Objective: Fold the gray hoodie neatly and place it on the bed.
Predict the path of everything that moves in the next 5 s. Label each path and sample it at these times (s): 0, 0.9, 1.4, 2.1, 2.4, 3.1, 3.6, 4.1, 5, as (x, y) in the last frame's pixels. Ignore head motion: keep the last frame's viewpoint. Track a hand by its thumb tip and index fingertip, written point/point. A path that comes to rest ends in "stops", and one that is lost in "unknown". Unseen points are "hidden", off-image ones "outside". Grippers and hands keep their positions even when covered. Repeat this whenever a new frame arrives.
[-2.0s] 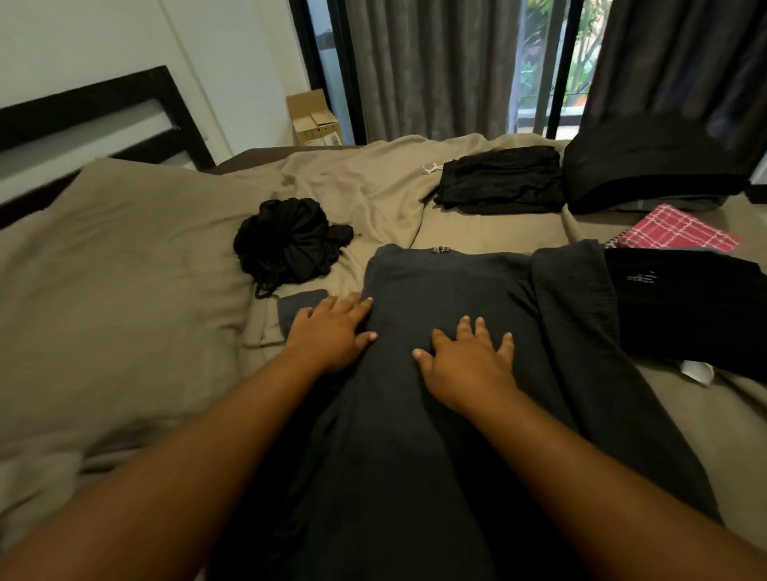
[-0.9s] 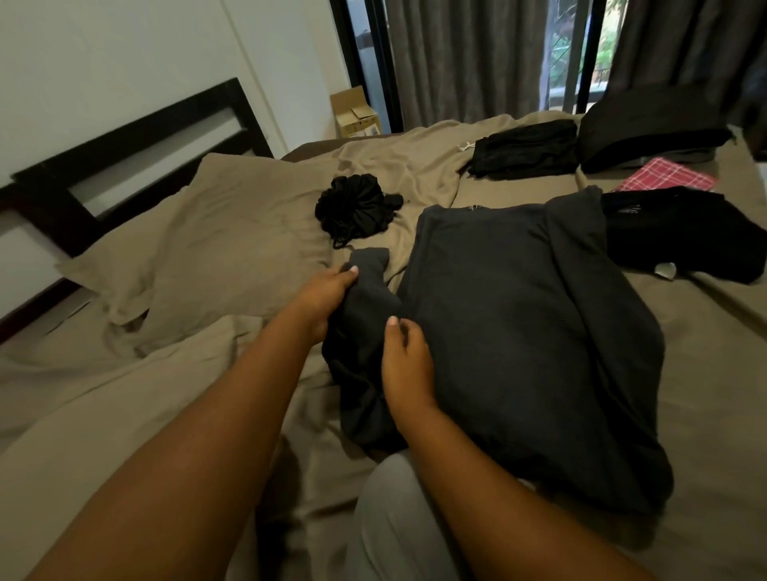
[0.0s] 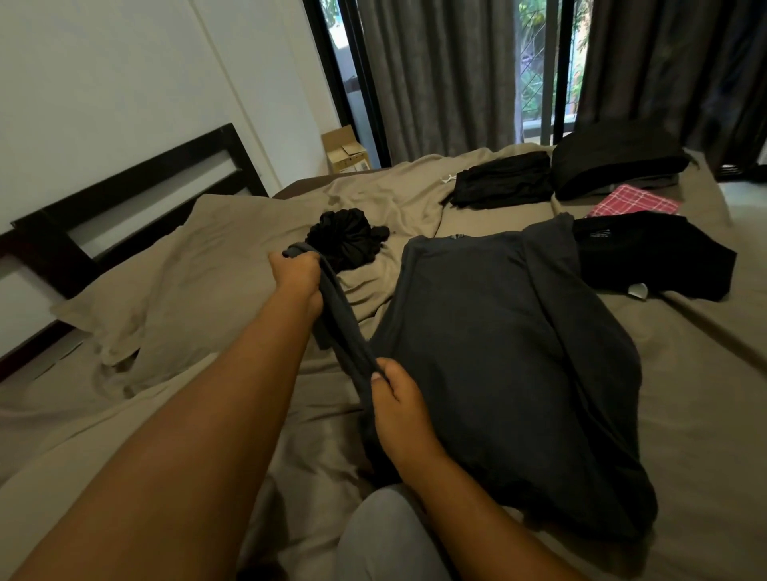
gray zip hoodie: (509, 371) (511, 349) (489, 352) (492, 362) (488, 358) (485, 357) (489, 361) (486, 342) (490, 330)
left hand: (314, 262)/(295, 249) (426, 288)/(417, 285) (424, 289)/(417, 291) (422, 309)/(410, 313) (386, 305)/(384, 313) (392, 319)/(381, 326) (401, 334)/(382, 316) (427, 399)/(416, 366) (409, 393)/(410, 378)
right hand: (375, 373)/(362, 365) (434, 305)/(438, 328) (438, 275)/(456, 283) (441, 273)/(456, 288) (450, 276)/(457, 289) (433, 290)/(449, 289) (436, 288)/(447, 287) (444, 364)/(447, 328) (552, 385)/(556, 394)

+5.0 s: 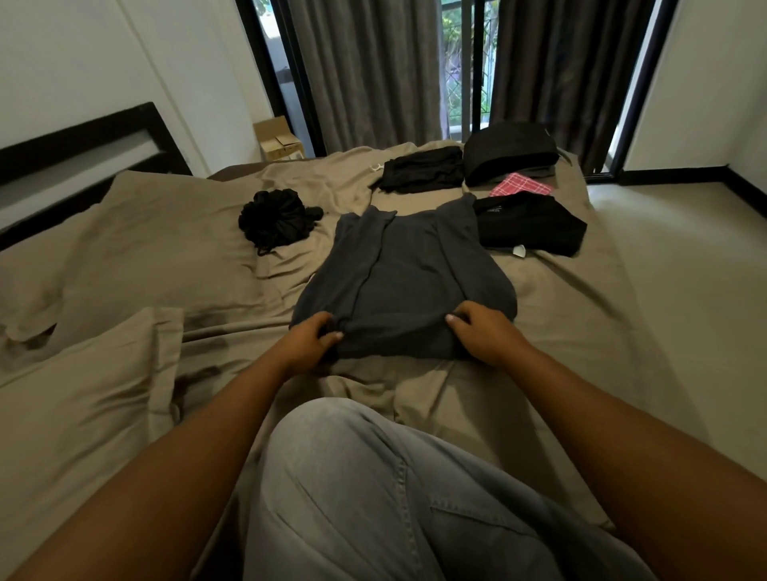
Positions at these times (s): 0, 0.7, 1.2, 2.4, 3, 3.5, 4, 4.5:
gray zip hoodie: (405, 281) (405, 275) (410, 267) (398, 263) (401, 302) (400, 281) (400, 284) (399, 291)
left hand: (338, 334)/(339, 324) (384, 325)/(393, 308) (375, 288)/(384, 281) (354, 280)/(352, 282) (360, 274)/(365, 277) (361, 325)/(357, 312) (349, 297)/(351, 320) (332, 369)/(328, 375)
right hand: (449, 316)/(454, 324) (433, 349)/(432, 327) (427, 311)/(417, 306) (420, 282)/(435, 272) (437, 271)/(422, 268) (413, 314)/(418, 296) (412, 291)/(430, 297) (440, 354)/(458, 362)

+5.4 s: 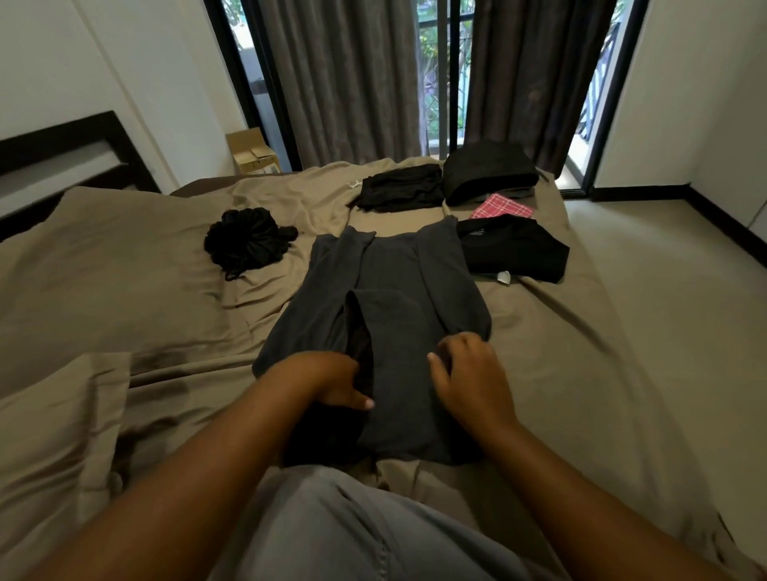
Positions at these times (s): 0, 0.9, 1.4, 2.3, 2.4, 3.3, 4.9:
gray zip hoodie: (383, 341) (373, 343) (373, 347) (355, 333) (342, 333) stops
left hand: (378, 400)/(365, 360) (473, 379)/(468, 367) (466, 387)/(460, 387) (416, 352)/(415, 356) (379, 362)/(381, 361) (379, 351)/(362, 344) (273, 377)/(287, 381)
right hand: (426, 356)/(441, 342) (458, 288)/(470, 296) (455, 283)/(463, 290) (446, 250)/(454, 253) (408, 239)/(415, 234) (415, 226)/(411, 225) (259, 356)/(281, 347)

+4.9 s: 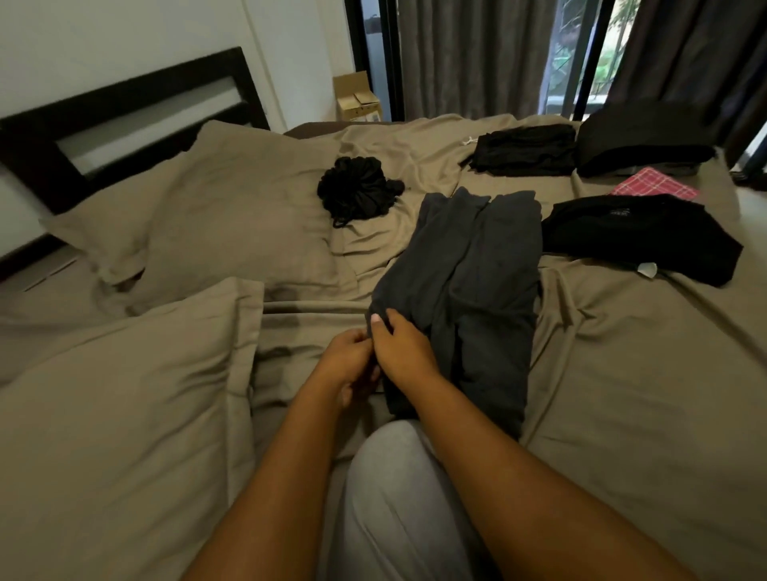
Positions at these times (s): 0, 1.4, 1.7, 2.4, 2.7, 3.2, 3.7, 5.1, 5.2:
gray zip hoodie: (467, 300) (504, 302) (503, 302) (491, 317) (490, 321) (490, 310) (511, 322) (495, 272) (494, 273)
left hand: (385, 334)/(396, 341) (523, 259)/(513, 251) (496, 263)/(495, 245) (422, 387)/(444, 368) (398, 361)/(440, 331) (450, 358)/(466, 323) (473, 300)/(464, 328) (488, 264)/(458, 247) (488, 263)/(450, 258)

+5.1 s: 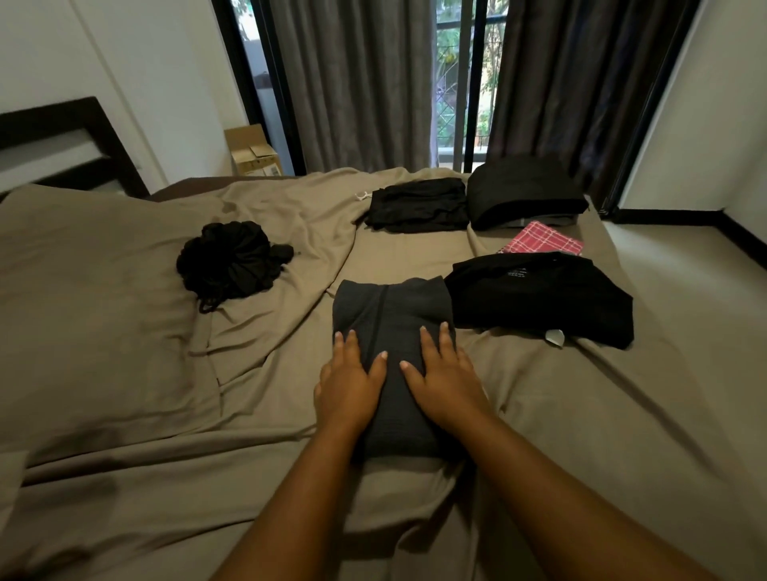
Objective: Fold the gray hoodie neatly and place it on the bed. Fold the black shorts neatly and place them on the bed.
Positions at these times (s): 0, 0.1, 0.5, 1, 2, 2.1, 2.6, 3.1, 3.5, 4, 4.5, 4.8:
gray zip hoodie: (395, 359) (394, 361) (403, 364) (381, 261) (404, 405) (404, 405) (411, 397) (513, 344) (526, 355) (584, 337) stops
left hand: (384, 353)/(349, 332) (385, 352)/(342, 346) (390, 328)/(384, 333) (364, 286)/(349, 259) (391, 355)/(372, 344) (392, 354)/(365, 345) (400, 351)/(368, 371) (473, 319)/(451, 320) (505, 354)/(476, 318) (413, 326)/(390, 304) (270, 282)/(253, 262) (244, 276)/(245, 282)
right hand: (402, 362)/(427, 327) (402, 357)/(444, 328) (418, 316)/(435, 333) (423, 272)/(424, 250) (415, 363)/(424, 336) (412, 361)/(420, 339) (423, 355)/(438, 357) (553, 313)/(566, 314) (541, 323)/(558, 295) (421, 325)/(428, 295) (281, 311)/(284, 289) (283, 313)/(286, 297)

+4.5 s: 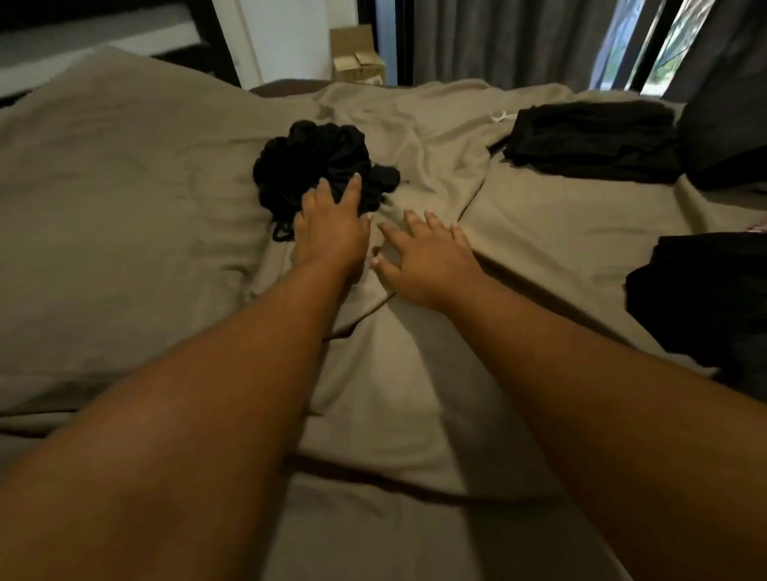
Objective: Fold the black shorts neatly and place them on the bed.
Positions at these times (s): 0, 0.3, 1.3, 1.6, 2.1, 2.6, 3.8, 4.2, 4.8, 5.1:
left hand: (369, 216)/(350, 184) (336, 201)/(335, 210) unknown

